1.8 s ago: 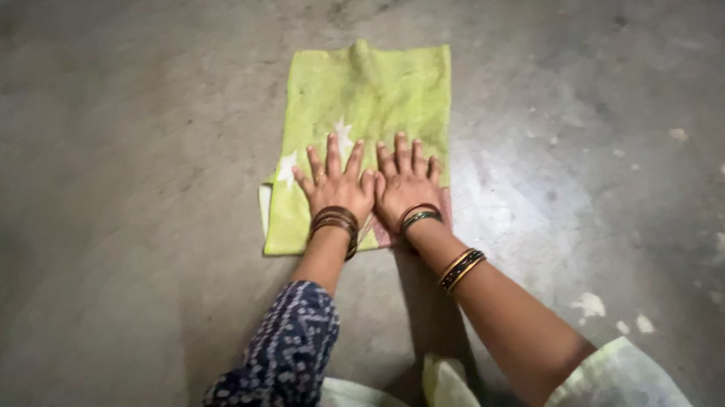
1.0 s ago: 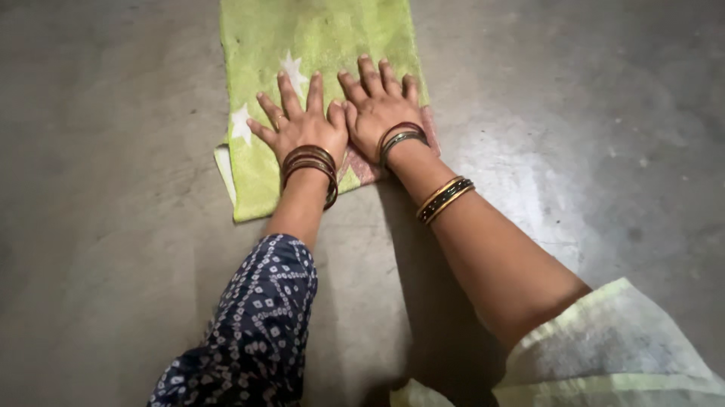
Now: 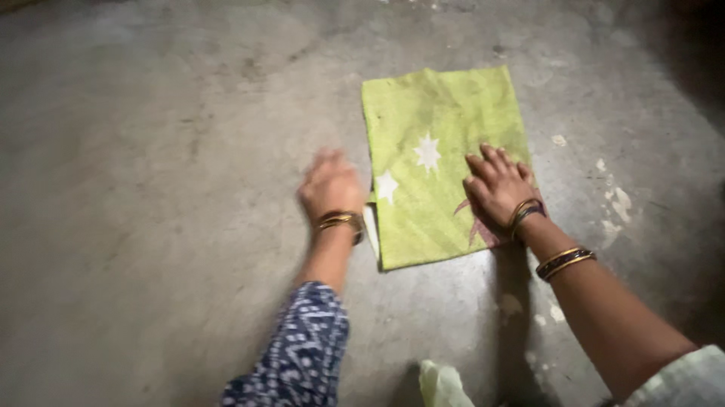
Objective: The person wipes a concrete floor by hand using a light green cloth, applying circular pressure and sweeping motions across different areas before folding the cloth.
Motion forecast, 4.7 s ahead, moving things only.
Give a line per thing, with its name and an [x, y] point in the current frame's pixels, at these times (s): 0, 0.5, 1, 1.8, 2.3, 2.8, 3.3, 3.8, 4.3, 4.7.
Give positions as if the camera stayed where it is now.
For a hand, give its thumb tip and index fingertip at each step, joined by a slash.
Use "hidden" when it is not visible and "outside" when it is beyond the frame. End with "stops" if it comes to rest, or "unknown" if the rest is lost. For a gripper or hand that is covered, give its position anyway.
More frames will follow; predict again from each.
light green cloth with white stars: [447, 158] [324, 184] [485, 136] [322, 169] [547, 131] [418, 163] [390, 153] [517, 142] [336, 182] [434, 149]
left hand: [345, 159]/[341, 145] [290, 217]/[258, 197] [292, 205]/[255, 192] [294, 212]/[257, 193] [294, 206]/[257, 192] [293, 206]/[256, 192] [293, 204]/[256, 192] [294, 204]/[256, 192] [290, 208]/[258, 187] [296, 201]/[258, 189]
right hand: [469, 183]/[472, 155] [321, 227]/[311, 191] [498, 179]/[487, 145] [324, 224]/[304, 196] [526, 174]/[522, 144] [396, 222]/[401, 176] [378, 210]/[376, 169] [471, 178]/[487, 147] [318, 242]/[317, 206] [415, 196]/[418, 160]

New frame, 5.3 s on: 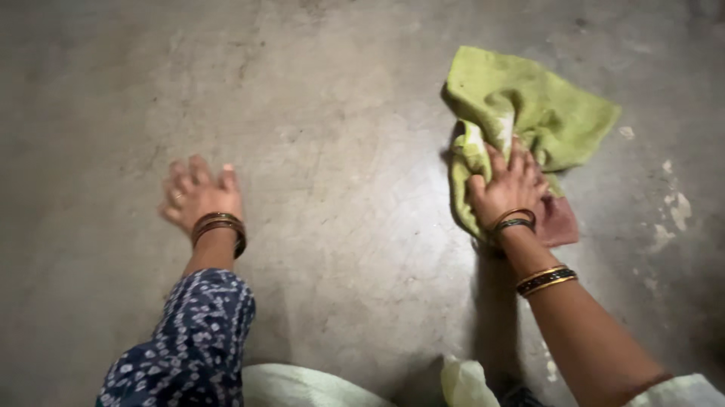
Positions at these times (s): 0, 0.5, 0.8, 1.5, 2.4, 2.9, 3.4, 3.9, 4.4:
light green cloth with white stars: [521, 136] [419, 118] [246, 153] [520, 107] [255, 160] [479, 105] [383, 122] [258, 150] [475, 110]
left hand: [226, 168]/[192, 156] [217, 172]/[178, 160] [209, 184]/[171, 163] [208, 176]/[170, 164] [212, 190]/[176, 165] unknown
right hand: [474, 180]/[491, 146] [375, 162]/[393, 118] [237, 214]/[232, 173] [496, 151]/[522, 121] [255, 225]/[245, 188] [451, 154]/[469, 116] [348, 176]/[360, 136] [258, 216]/[251, 176] [440, 157]/[458, 123]

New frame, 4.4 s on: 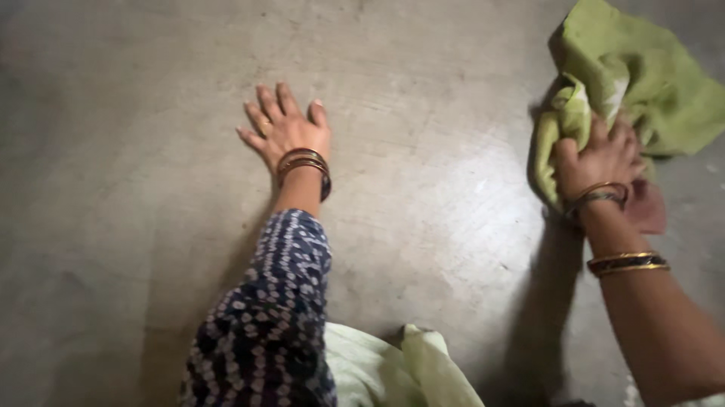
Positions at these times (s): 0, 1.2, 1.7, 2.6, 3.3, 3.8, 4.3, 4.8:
light green cloth with white stars: [623, 102] outside [490, 99] outside [514, 108] outside [574, 138] [559, 112]
left hand: [315, 106]/[278, 84] [435, 125]/[403, 96] stops
right hand: [561, 146]/[591, 113] [719, 197]/outside [453, 161]/[457, 121] outside [477, 173]/[481, 131] outside [506, 186]/[530, 151] [519, 173]/[534, 133]

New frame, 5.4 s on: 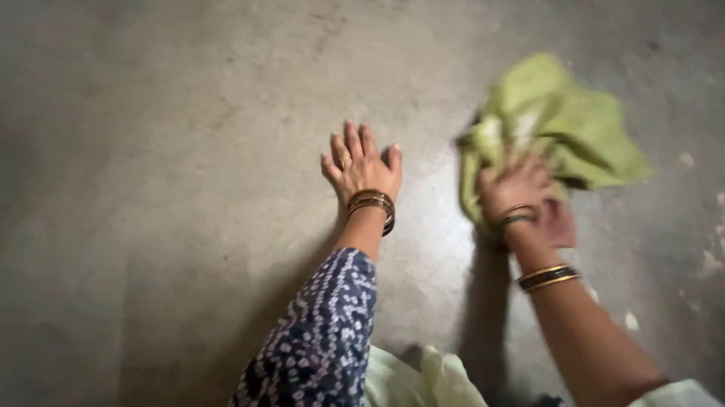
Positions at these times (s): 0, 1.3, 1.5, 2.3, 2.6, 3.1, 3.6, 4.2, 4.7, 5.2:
light green cloth with white stars: [544, 136] [240, 95] [153, 136] [223, 91] [200, 90] [28, 187] [242, 62] [64, 213] [315, 66] [358, 106]
left hand: [395, 148]/[362, 124] [148, 165]/[108, 153] [127, 159]/[87, 147] [105, 177]/[66, 167] [17, 220]/outside outside [13, 221]/outside [16, 217]/outside [24, 218]/outside [31, 215]/outside
right hand: [483, 170]/[511, 135] [219, 157]/[219, 116] [164, 203]/[159, 163] [225, 154]/[227, 115] [179, 153]/[193, 112] [55, 243]/[34, 196] [225, 107]/[241, 65] [85, 289]/[77, 245] [296, 118]/[313, 80] [328, 159]/[342, 124]

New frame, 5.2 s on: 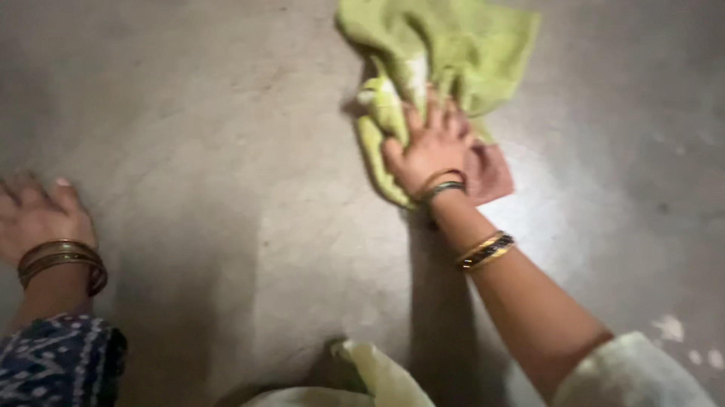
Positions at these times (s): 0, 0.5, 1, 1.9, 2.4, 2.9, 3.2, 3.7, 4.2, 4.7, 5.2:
light green cloth with white stars: [436, 81] [446, 78] [701, 96] [462, 86] [717, 108] outside [585, 65] [559, 16] [654, 45] outside [536, 20]
left hand: [57, 181]/[17, 172] [383, 118]/[358, 94] [403, 116]/[359, 91] [396, 121]/[362, 90] [399, 117]/[362, 91] [398, 115]/[361, 88] [406, 107]/[370, 76] [484, 47]/[463, 9] [491, 39]/[462, 5] [486, 41]/[459, 5] [479, 34]/[457, 1]
right hand: [393, 143]/[411, 102] [398, 137]/[411, 99] [631, 134]/[687, 117] [424, 156]/[433, 110] [670, 128]/[695, 127] [707, 138]/outside [529, 100]/[563, 62] [505, 68]/[520, 29] [623, 48]/[662, 35] outside [497, 65]/[509, 26]

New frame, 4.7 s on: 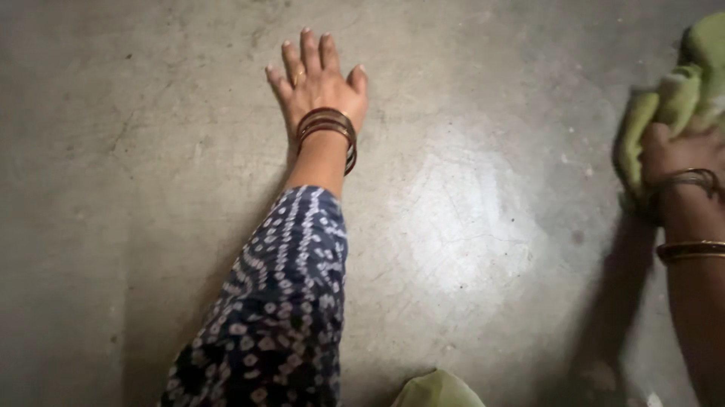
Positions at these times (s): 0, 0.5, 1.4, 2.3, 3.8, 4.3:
light green cloth with white stars: [685, 107] [407, 42] [582, 78] [410, 172] [378, 165] [663, 162]
left hand: [356, 69]/[323, 32] [350, 61]/[322, 27] [357, 60]/[323, 26] [325, 209]/[277, 174] [321, 209]/[279, 175] [332, 206]/[279, 176]
right hand: [654, 129]/[697, 121] [375, 93]/[385, 50] [521, 109]/[576, 89] [357, 245]/[371, 193] [352, 237]/[356, 183] [606, 189]/[646, 159]

